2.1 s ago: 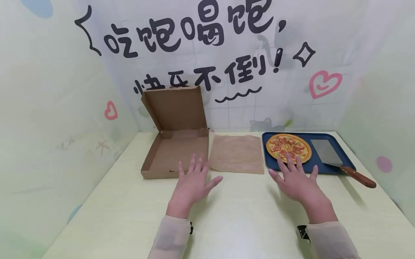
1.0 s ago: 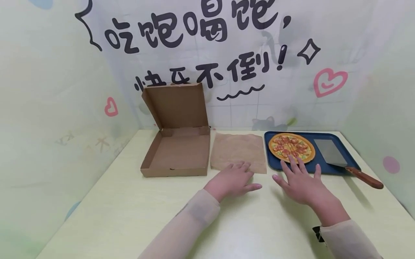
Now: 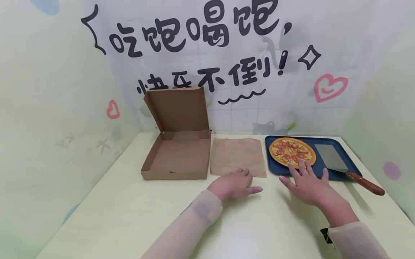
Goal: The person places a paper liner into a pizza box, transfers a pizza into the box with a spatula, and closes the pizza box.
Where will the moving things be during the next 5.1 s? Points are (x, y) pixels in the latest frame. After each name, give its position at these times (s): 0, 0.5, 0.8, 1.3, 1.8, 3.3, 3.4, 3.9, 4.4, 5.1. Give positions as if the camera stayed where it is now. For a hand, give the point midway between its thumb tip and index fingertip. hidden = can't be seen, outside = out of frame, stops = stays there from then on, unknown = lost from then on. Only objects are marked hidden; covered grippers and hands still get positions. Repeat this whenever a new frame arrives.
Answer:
brown paper liner: (237, 156) (238, 155) (237, 152) (232, 149) (236, 130) (174, 127) (174, 133) (179, 150) (182, 148) (183, 150)
left hand: (251, 182) (248, 182) (240, 169) (237, 148) (225, 129) (158, 125) (164, 134) (172, 160) (175, 161) (180, 166)

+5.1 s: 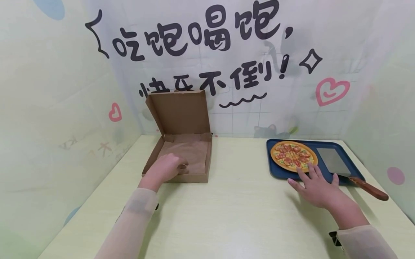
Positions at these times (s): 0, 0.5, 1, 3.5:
left hand: (181, 169) (180, 168) (164, 164) (164, 171)

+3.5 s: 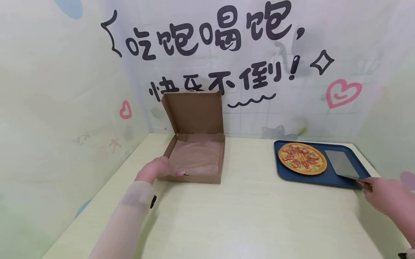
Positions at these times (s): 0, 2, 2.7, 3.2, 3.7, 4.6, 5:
metal spatula with wooden handle: hidden hidden hidden (330, 193) (325, 189) (315, 181) (312, 177)

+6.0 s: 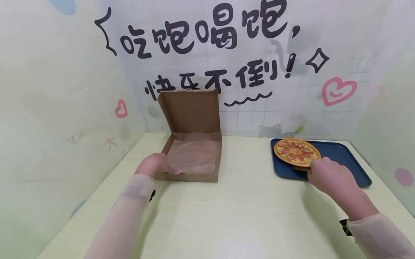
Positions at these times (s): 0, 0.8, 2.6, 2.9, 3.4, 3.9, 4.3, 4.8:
round toy pizza: (297, 153) (297, 153) hidden (303, 161) (301, 159) (296, 157) (288, 153) (265, 142)
metal spatula with wooden handle: (304, 169) (307, 169) hidden (322, 178) (323, 175) (320, 172) (311, 168) (289, 153)

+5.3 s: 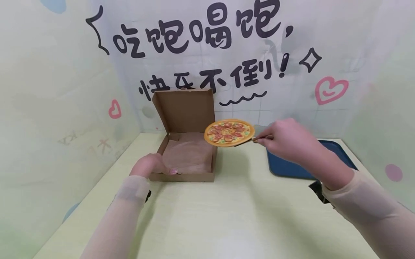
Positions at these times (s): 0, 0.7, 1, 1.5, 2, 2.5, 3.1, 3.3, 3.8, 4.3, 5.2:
round toy pizza: (230, 133) (192, 139) (184, 146) (180, 151) (181, 153) (184, 153) (185, 154) stops
metal spatula with wooden handle: (250, 140) (213, 140) (202, 146) (196, 150) hidden hidden (203, 155) (206, 154) (213, 154) (223, 148) (249, 146)
right hand: (251, 143) (208, 144) (201, 150) (197, 153) (198, 152) (201, 148) (210, 148) (213, 148) (220, 148) (229, 142) (252, 149)

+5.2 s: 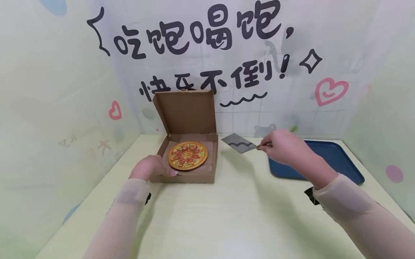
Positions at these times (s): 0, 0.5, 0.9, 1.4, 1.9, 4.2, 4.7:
metal spatula with wooden handle: (250, 147) (273, 149) (287, 155) (301, 162) (314, 166) hidden (337, 172)
right hand: (252, 150) (277, 156) (291, 162) (306, 168) (318, 172) unknown

